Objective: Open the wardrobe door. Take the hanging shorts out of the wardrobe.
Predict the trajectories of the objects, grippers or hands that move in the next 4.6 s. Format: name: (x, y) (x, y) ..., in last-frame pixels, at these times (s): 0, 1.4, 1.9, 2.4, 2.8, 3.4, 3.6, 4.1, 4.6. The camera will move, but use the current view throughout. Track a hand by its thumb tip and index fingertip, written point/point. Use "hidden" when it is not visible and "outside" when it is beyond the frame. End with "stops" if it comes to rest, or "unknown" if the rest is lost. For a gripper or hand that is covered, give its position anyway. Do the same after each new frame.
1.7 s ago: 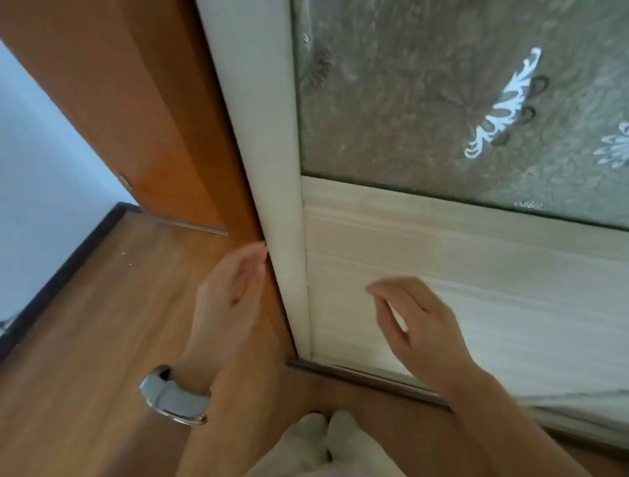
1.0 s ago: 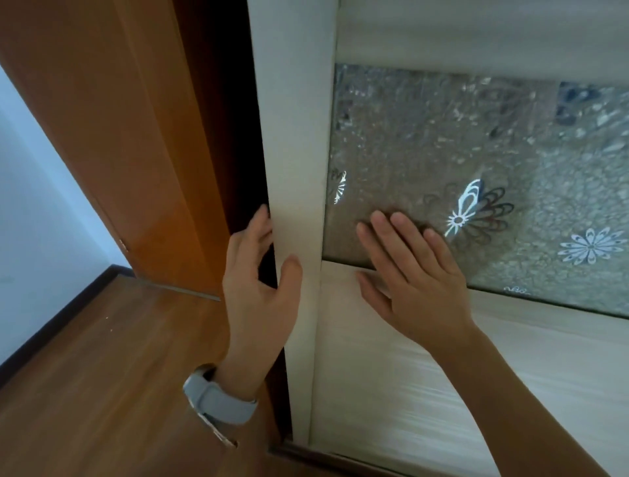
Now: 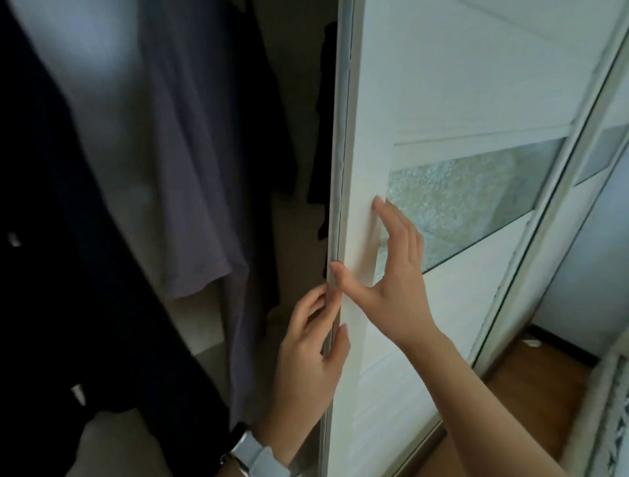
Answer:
white sliding wardrobe door with glass strip: (457, 211) outside outside outside outside hidden hidden hidden hidden
navy shorts on a purple hanger: (322, 148) (322, 148) (322, 148) (348, 114) (318, 99) (194, 252) (146, 358) outside hidden
grey T-shirt on a blue hanger: (201, 177) (201, 177) (201, 177) (229, 123) (206, 97) (229, 129) (185, 193) hidden hidden
left hand: (346, 325)/(337, 282) (363, 230)/(368, 229) outside outside outside (131, 82)/(149, 93) (68, 179)/(114, 190) unknown
right hand: (332, 261)/(375, 201) (385, 212)/(375, 199) outside outside/(338, 1) outside (148, 103)/(127, 91) (91, 201)/(50, 215) unknown

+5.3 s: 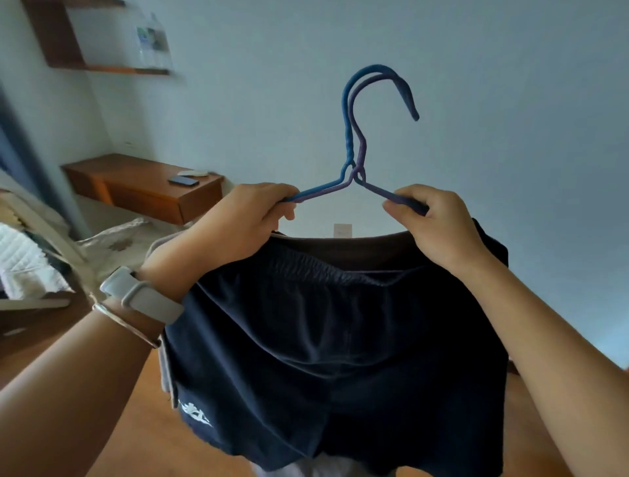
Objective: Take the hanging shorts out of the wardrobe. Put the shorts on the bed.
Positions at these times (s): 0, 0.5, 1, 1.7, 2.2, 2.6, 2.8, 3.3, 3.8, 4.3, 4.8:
navy shorts on a purple hanger: (339, 364) (297, 276) (145, 282) outside outside outside outside outside outside stops
grey T-shirt on a blue hanger: (344, 254) (322, 332) (110, 238) (24, 284) outside outside outside outside outside stops
left hand: (293, 197)/(300, 202) (229, 189)/(215, 182) (83, 191)/(46, 204) outside outside outside unknown
right hand: (383, 198)/(383, 207) (283, 161)/(286, 160) (113, 168)/(112, 162) outside outside outside outside outside outside outside outside

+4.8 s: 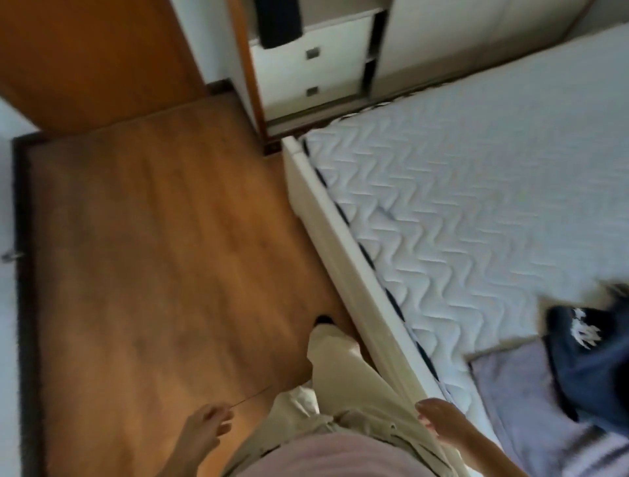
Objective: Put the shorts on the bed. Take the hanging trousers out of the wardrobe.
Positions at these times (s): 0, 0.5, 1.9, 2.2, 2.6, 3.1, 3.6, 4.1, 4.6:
black trousers on a purple hanger: (278, 22) (278, 22) (278, 22) (278, 22) (278, 22) (278, 22) (278, 22) (278, 22) outside
left hand: (229, 405)/(233, 410) (195, 272)/(199, 277) unknown
right hand: (401, 420)/(412, 410) (329, 216)/(321, 218) unknown

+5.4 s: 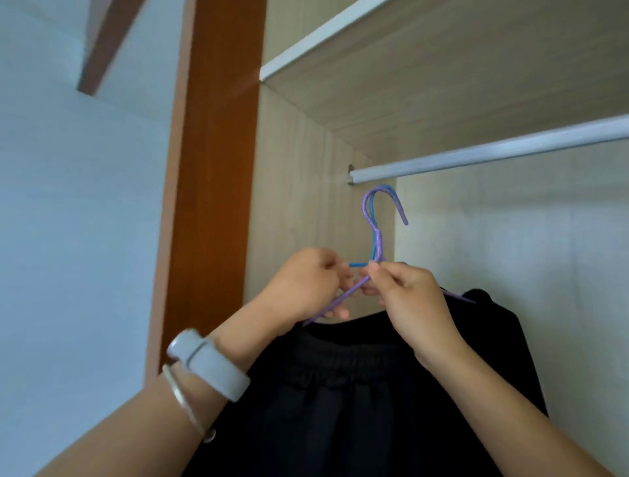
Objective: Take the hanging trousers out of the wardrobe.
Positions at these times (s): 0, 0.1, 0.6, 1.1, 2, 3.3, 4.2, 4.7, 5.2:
black trousers on a purple hanger: (339, 418) (322, 462) outside outside outside hidden hidden hidden hidden
black long-sleeved top on a blue hanger: (486, 334) (465, 355) outside outside outside hidden hidden hidden hidden
left hand: (344, 264)/(353, 282) (330, 298)/(334, 318) outside unknown
right hand: (369, 263)/(355, 284) (347, 290)/(332, 315) outside/(3, 460) outside outside unknown

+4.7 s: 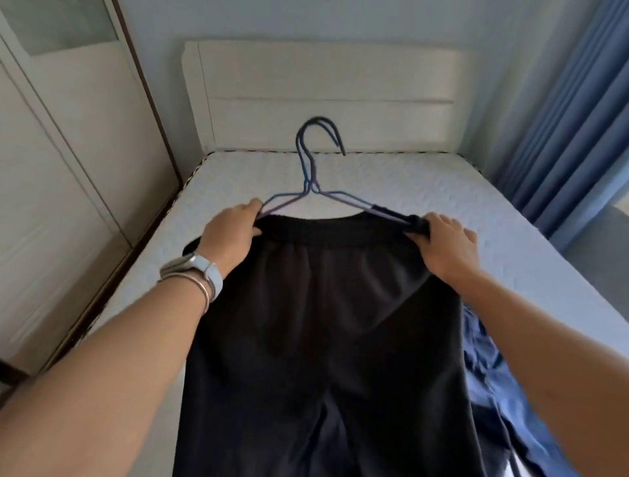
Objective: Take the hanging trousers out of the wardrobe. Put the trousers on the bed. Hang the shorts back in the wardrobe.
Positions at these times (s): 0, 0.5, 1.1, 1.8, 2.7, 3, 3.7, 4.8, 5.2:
navy shorts on a purple hanger: (501, 403) (501, 403) (501, 403) (501, 403) (501, 403) (501, 403) (501, 403) (562, 354) outside
black trousers on a purple hanger: (324, 354) (323, 375) (308, 381) stops
black long-sleeved top on a blue hanger: (329, 443) (321, 422) (322, 454) stops
left hand: (261, 225)/(256, 212) (279, 271)/(280, 264) outside outside outside outside (487, 343)/(461, 328) (504, 312)/(506, 319) outside
right hand: (411, 225)/(421, 224) (360, 286)/(367, 272) outside outside outside outside (531, 328)/(520, 327) (525, 305)/(526, 319) outside

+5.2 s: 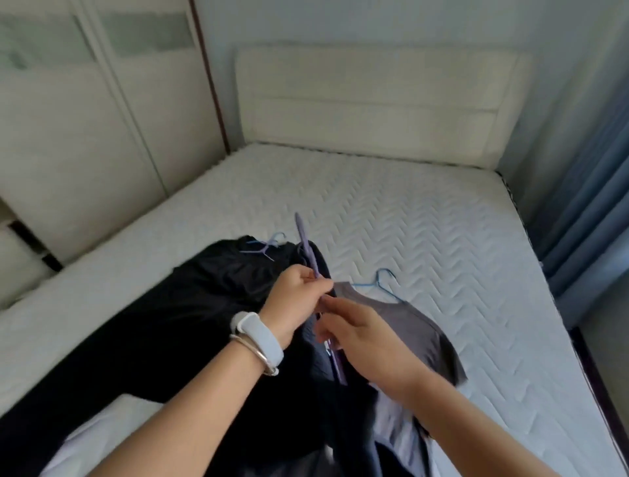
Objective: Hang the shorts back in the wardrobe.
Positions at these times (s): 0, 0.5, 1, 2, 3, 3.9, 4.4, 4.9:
navy shorts on a purple hanger: (339, 413) outside hidden outside outside outside outside outside

